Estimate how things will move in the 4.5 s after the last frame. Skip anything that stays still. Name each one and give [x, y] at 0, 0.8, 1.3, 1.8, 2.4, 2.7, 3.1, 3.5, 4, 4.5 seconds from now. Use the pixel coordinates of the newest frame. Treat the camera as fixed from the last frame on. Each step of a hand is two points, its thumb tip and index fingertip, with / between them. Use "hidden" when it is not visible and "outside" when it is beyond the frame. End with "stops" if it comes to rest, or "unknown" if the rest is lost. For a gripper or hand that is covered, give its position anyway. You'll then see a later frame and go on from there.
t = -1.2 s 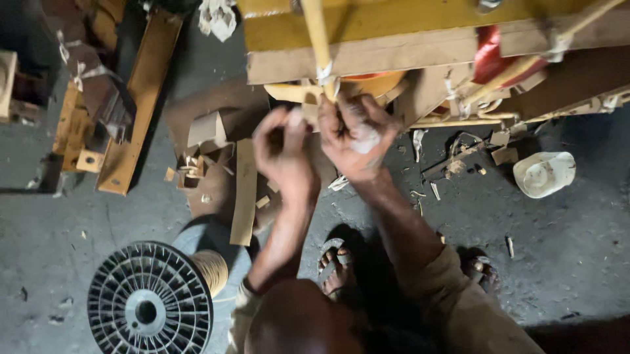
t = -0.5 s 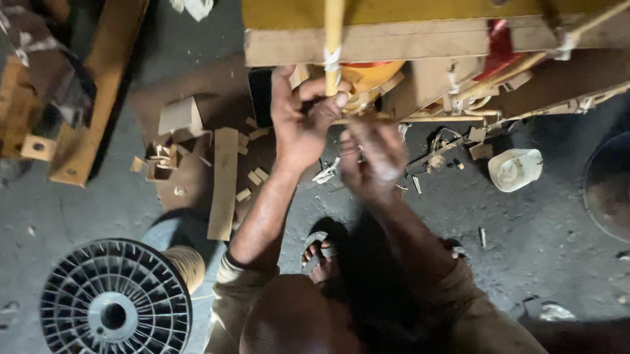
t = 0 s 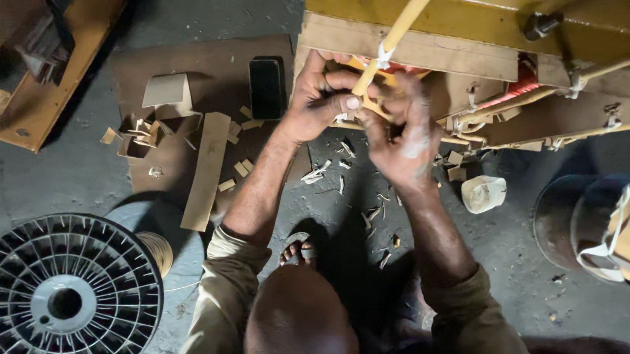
tan paper tape strip: [374, 106] [374, 111] [326, 72] [327, 102] [328, 71] [328, 75] [366, 126] [363, 109] [329, 107] [320, 101]
left hand: [357, 100]/[346, 62] [361, 100]/[368, 74] [354, 111]/[351, 88] [349, 98]/[345, 92] [322, 84]/[310, 68] [329, 127]/[302, 83] [357, 107]/[325, 57] [356, 121]/[329, 59] [349, 109]/[345, 107] [327, 101]/[325, 100]
right hand: [365, 114]/[388, 86] [368, 126]/[378, 120] [341, 126]/[345, 117] [295, 179]/[307, 163] [345, 86]/[352, 82] [335, 83]/[350, 91] [373, 126]/[383, 100] [356, 113]/[369, 113] [356, 145]/[366, 132] [462, 203]/[479, 199]

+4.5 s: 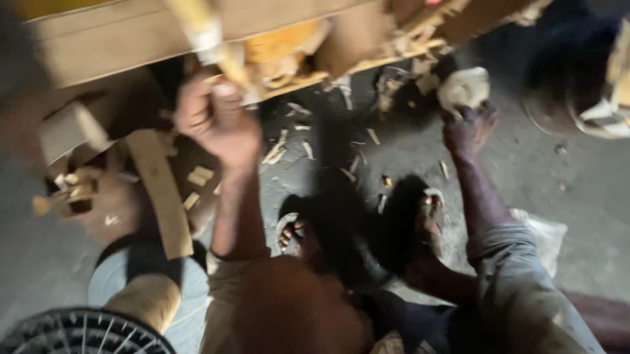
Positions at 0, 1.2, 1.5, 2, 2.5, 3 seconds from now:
tan paper tape strip: [217, 79] [229, 53] [232, 52] [274, 72] [253, 48] [191, 49]
left hand: [224, 77]/[224, 74] [263, 46]/[230, 57] [266, 51]/[206, 47] [263, 54]/[246, 50] [236, 45]/[214, 31] [268, 102]/[194, 66]
right hand: [441, 108]/[457, 97] [281, 106]/[214, 47] [295, 104]/[244, 63] [290, 78]/[281, 34] [261, 49]/[261, 32] [245, 69]/[244, 52]

